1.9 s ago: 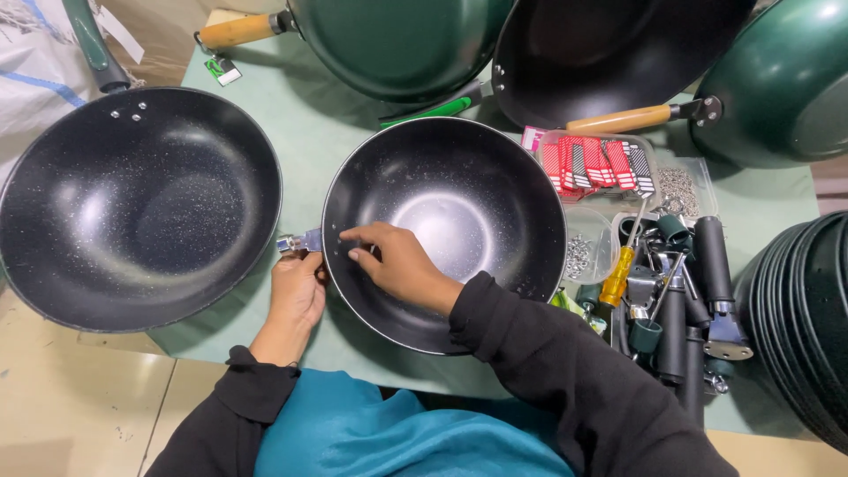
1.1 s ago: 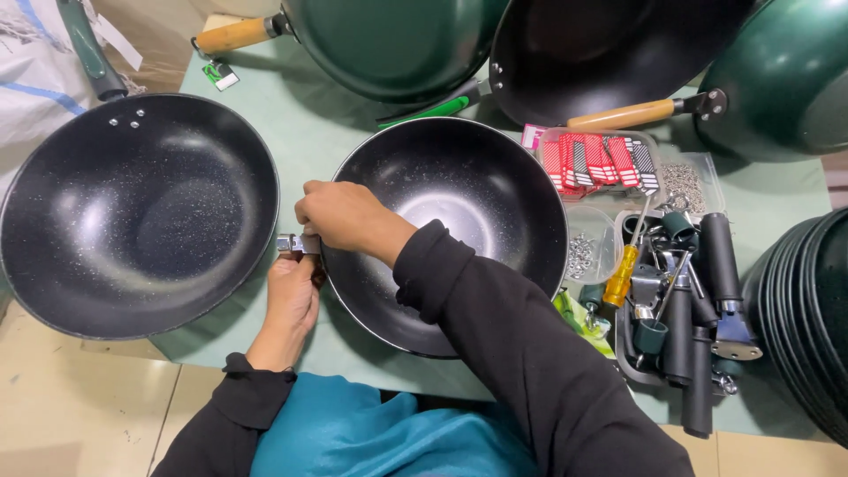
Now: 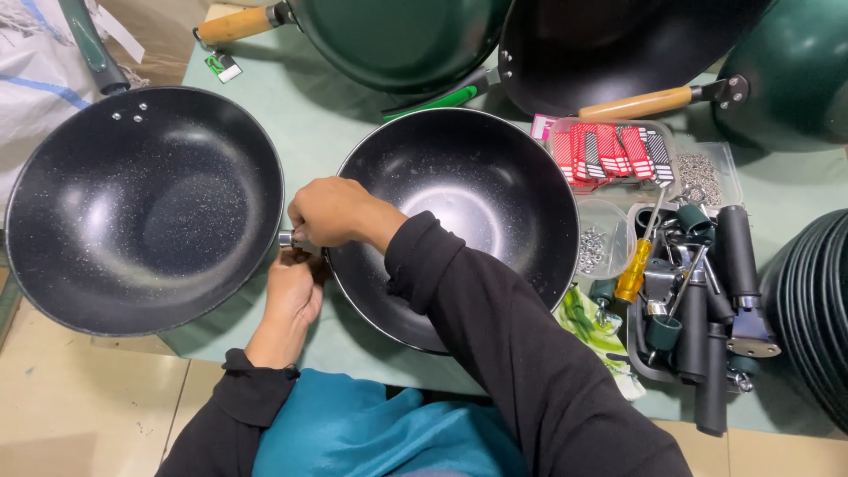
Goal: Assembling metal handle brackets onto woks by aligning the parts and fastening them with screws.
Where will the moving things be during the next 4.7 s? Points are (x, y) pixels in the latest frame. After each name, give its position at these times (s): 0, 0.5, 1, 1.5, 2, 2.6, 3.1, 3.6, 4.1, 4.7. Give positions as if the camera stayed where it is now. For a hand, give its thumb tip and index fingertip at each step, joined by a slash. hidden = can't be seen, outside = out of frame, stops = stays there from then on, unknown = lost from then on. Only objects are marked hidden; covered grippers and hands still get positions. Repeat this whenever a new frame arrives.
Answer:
small silver screw: hidden hidden hidden hidden hidden (356, 212) (343, 221) stops
left hand: (321, 259)/(311, 235) (315, 257)/(306, 235) (322, 253)/(311, 228) (320, 256)/(313, 239) (334, 250)/(322, 231) (346, 220)/(337, 209) (340, 219)/(331, 209) (332, 226)/(324, 212) (339, 227)/(330, 214) (338, 228)/(330, 217)
right hand: (296, 237)/(305, 235) (299, 235)/(305, 233) (300, 233)/(308, 232) (300, 234)/(307, 233) (319, 194)/(315, 197) (354, 217)/(353, 211) (346, 225)/(345, 217) stops

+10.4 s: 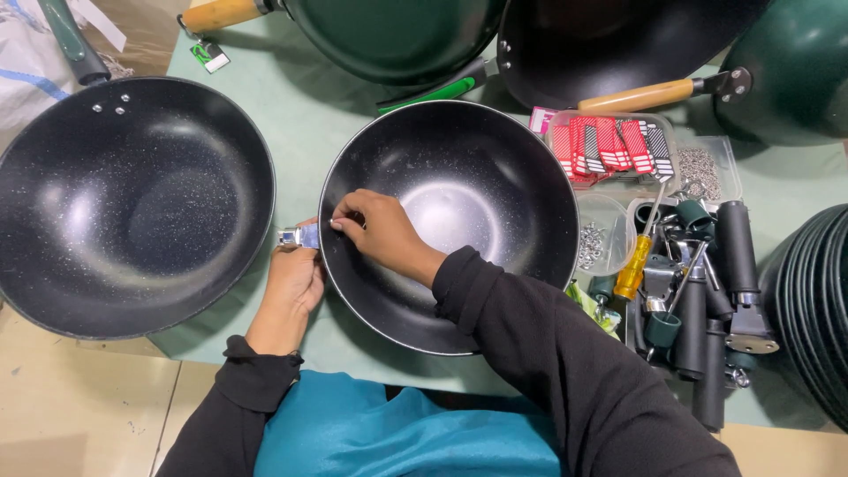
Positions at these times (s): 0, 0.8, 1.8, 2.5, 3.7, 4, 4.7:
green wok with black speckled interior, no handle: (448, 227) (448, 227) (448, 227) (448, 227) (445, 220) (433, 217) (452, 179)
chrome handle bracket: (298, 236) (297, 235) (300, 237) (301, 235) (302, 237) (277, 241) (295, 216)
small silver screw: (331, 221) (331, 221) (333, 219) (335, 219) hidden hidden (340, 170)
left hand: (332, 226)/(323, 215) (328, 226)/(320, 217) (331, 230)/(321, 217) (334, 223)/(321, 207) (334, 226)/(328, 221) (310, 226)/(301, 216) (312, 169)/(302, 161)
right hand: (335, 219)/(339, 220) (336, 219)/(338, 219) (338, 219)/(339, 222) (342, 222)/(339, 218) (317, 298)/(343, 224) (323, 306)/(316, 234) (371, 298)/(355, 177)

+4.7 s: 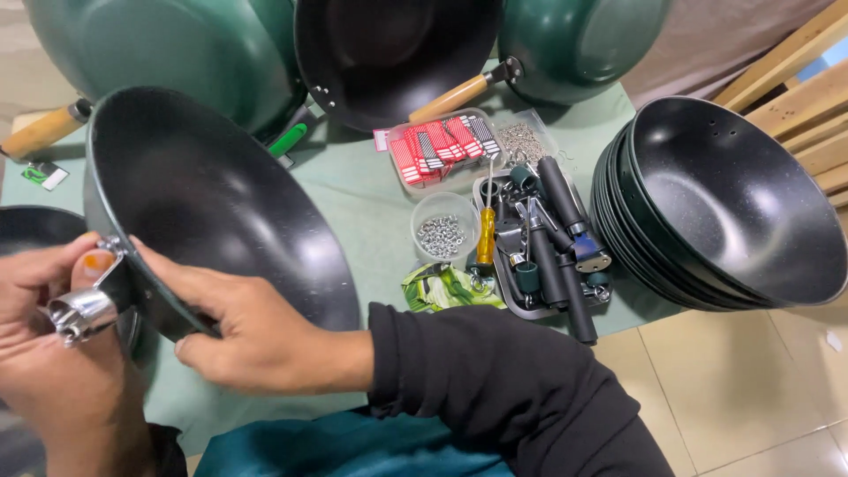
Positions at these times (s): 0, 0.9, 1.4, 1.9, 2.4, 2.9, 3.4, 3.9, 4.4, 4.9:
green wok with black speckled interior, no handle: (223, 219) (301, 239) (300, 250) (303, 251) (307, 254) (309, 253) (308, 254) stops
chrome handle bracket: (95, 298) (352, 174) (367, 174) (374, 169) (376, 172) stops
small silver screw: (111, 244) hidden hidden hidden hidden (351, 167) hidden hidden hidden hidden
left hand: (97, 251)/(88, 246) (323, 156)/(319, 157) (334, 168)/(327, 170) (340, 169)/(336, 172) (339, 160)/(342, 162) (336, 156)/(346, 154) (349, 161)/(342, 162) (348, 164)/(350, 165) (341, 155)/(353, 157) (350, 162)/(348, 156)
right hand: (194, 347)/(133, 245) (370, 234)/(332, 193) (393, 167)/(353, 175) (390, 172)/(350, 185) (366, 205)/(359, 186) (368, 204)/(360, 182) (371, 208)/(358, 178) (369, 209)/(361, 185) (366, 203)/(355, 179) (366, 210)/(356, 187)

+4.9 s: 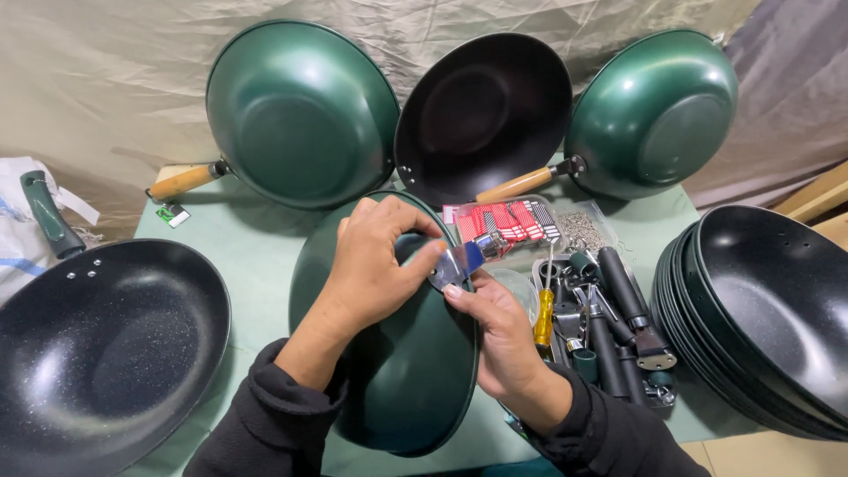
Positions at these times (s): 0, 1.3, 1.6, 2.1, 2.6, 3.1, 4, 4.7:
right hand: (448, 289)/(440, 267) (474, 278)/(453, 264) (455, 289)/(445, 267) (454, 292)/(445, 271) (456, 293)/(448, 273) (464, 287)/(450, 264) (469, 287)/(466, 283) (454, 295)/(447, 267)

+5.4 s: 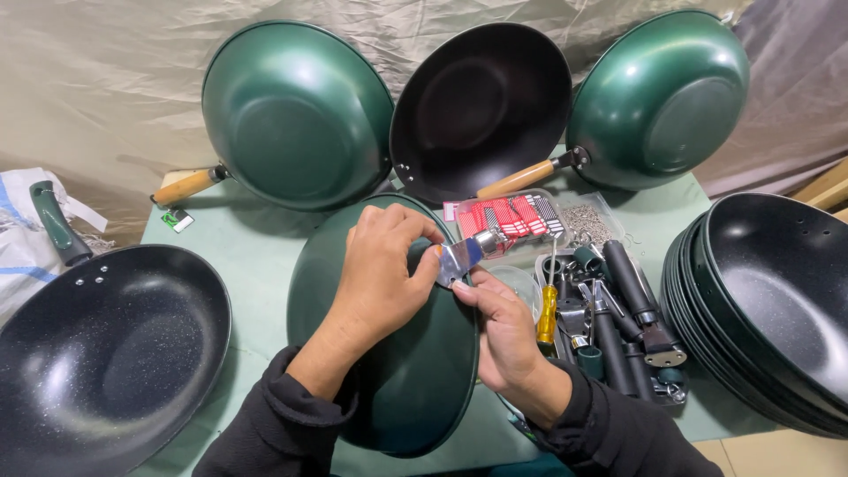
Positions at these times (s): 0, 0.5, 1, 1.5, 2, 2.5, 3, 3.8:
green wok with black speckled interior, no handle: (383, 325) (379, 327) (381, 327) (380, 327) (379, 325) (362, 325) (360, 318) (362, 293)
chrome handle bracket: (465, 256) (459, 258) (462, 258) (463, 258) (461, 255) (429, 246) (360, 268) (255, 338)
left hand: (433, 250)/(439, 243) (421, 247)/(430, 249) (430, 245)/(436, 249) (441, 249)/(432, 253) (434, 247)/(437, 245) (415, 260)/(411, 261) (341, 299)/(341, 288) (276, 350)/(266, 335)
right hand: (456, 287)/(447, 269) (453, 289)/(452, 279) (455, 290)/(451, 277) (454, 290)/(449, 270) (450, 282)/(442, 266) (416, 319)/(412, 278) (371, 352)/(355, 296) (305, 382)/(274, 316)

